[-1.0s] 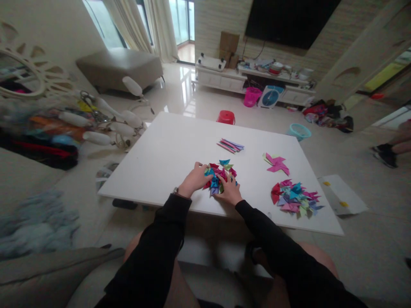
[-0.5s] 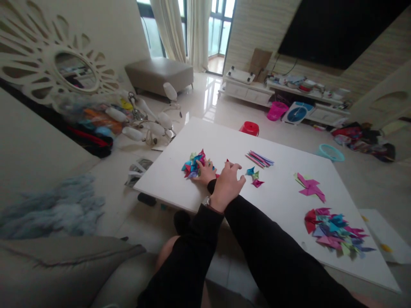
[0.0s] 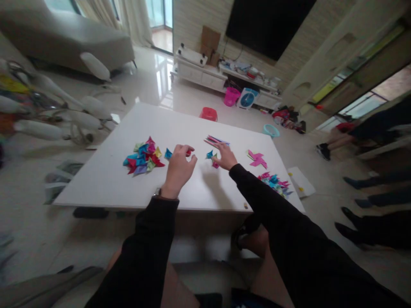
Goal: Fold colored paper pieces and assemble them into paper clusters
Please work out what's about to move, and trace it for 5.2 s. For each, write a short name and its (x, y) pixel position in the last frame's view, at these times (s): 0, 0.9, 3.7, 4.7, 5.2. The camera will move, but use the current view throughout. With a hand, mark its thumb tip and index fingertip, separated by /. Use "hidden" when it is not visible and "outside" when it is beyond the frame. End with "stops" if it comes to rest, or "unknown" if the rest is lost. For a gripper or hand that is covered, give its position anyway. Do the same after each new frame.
bunch of colorful paper cranes: (274, 182) hidden (241, 166) (245, 169) (239, 166)
left hand: (194, 156)/(196, 152) (215, 163)/(216, 160) (197, 152)/(202, 150) (206, 154)/(210, 153) (201, 153)/(205, 151)

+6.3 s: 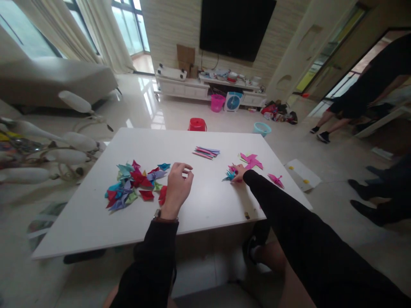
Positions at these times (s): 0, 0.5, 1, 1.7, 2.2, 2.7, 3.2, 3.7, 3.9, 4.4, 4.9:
bunch of colorful paper cranes: (232, 174) (219, 176) (154, 166) (152, 173) stops
pink paper crane: (275, 180) (275, 180) (275, 180) (275, 180) (275, 180) (275, 180) (275, 180) (275, 180) (275, 179) (274, 182) (270, 188)
magenta paper crane: (227, 182) (225, 182) (223, 184) (220, 187) (219, 182) (146, 168) hidden hidden hidden hidden hidden
left hand: (189, 172)/(193, 170) (185, 173)/(189, 171) (173, 170)/(176, 167) (183, 173)/(187, 170) (188, 174)/(193, 172) (178, 171)/(182, 168) (184, 173)/(188, 169) (197, 175)/(200, 173) stops
right hand: (233, 181)/(231, 168) (224, 174)/(222, 173) (158, 163)/(154, 159) (246, 178)/(248, 176) (223, 182)/(224, 184) (163, 165)/(164, 165) (235, 174)/(234, 170) (283, 186)/(281, 181) (273, 183)/(273, 179) (272, 183)/(271, 182) (261, 199)/(263, 191)

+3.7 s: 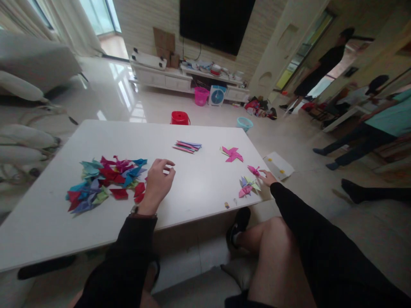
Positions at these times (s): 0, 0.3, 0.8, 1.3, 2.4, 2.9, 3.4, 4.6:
bunch of small colorful folded paper pieces: (88, 187) (88, 187) (88, 187) (88, 187) (88, 187) (80, 189) stops
bunch of pastel paper cranes: (248, 187) (248, 187) (248, 187) (244, 187) hidden (84, 175) stops
pink paper crane: (254, 171) (253, 170) (252, 173) (248, 179) hidden hidden hidden hidden
stack of colored paper airplanes: (187, 146) (187, 146) (187, 146) (187, 146) (187, 146) (187, 146) (187, 146) (183, 158)
left hand: (172, 169)/(175, 166) (175, 169)/(179, 167) (176, 169)/(179, 167) (174, 170)/(178, 168) (142, 163)/(145, 156) (138, 168)/(136, 162) (137, 164)/(141, 160) (146, 162)/(151, 158)
right hand: (260, 176)/(258, 172) (252, 174)/(252, 171) (251, 174)/(250, 173) (241, 190)/(242, 182) unknown

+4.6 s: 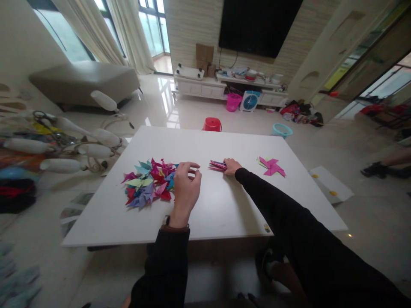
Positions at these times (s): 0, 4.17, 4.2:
stack of colored paper airplanes: (219, 166) (164, 175) (164, 175)

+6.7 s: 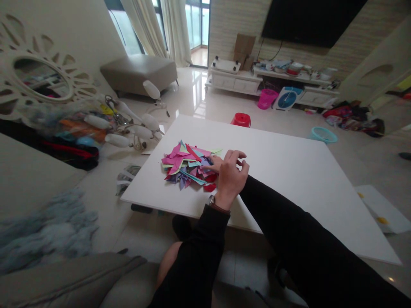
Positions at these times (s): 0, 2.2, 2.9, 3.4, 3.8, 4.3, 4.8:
red folded paper piece: (209, 187) hidden (298, 193) (303, 192) (296, 191) (293, 191) (292, 192)
left hand: (241, 163)/(248, 160) (255, 176)/(260, 175) (296, 187)/(289, 187) (296, 190)/(290, 189) (295, 191)/(287, 187) stops

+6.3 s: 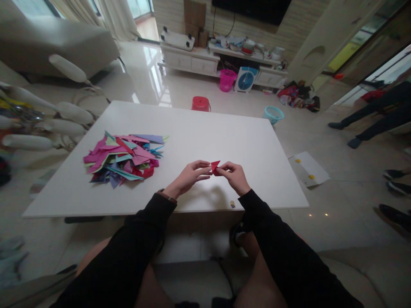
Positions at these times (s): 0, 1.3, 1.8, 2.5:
red folded paper piece: (216, 168) (194, 188) stops
red folded paper piece: (148, 172) (148, 172) (149, 170) (188, 163)
left hand: (212, 169)/(212, 166) (180, 178)/(180, 178) (157, 175)/(152, 175) (187, 179)/(190, 171)
right hand: (215, 168)/(217, 172) (197, 186)/(198, 185) (209, 184)/(208, 183) (212, 176)/(212, 176)

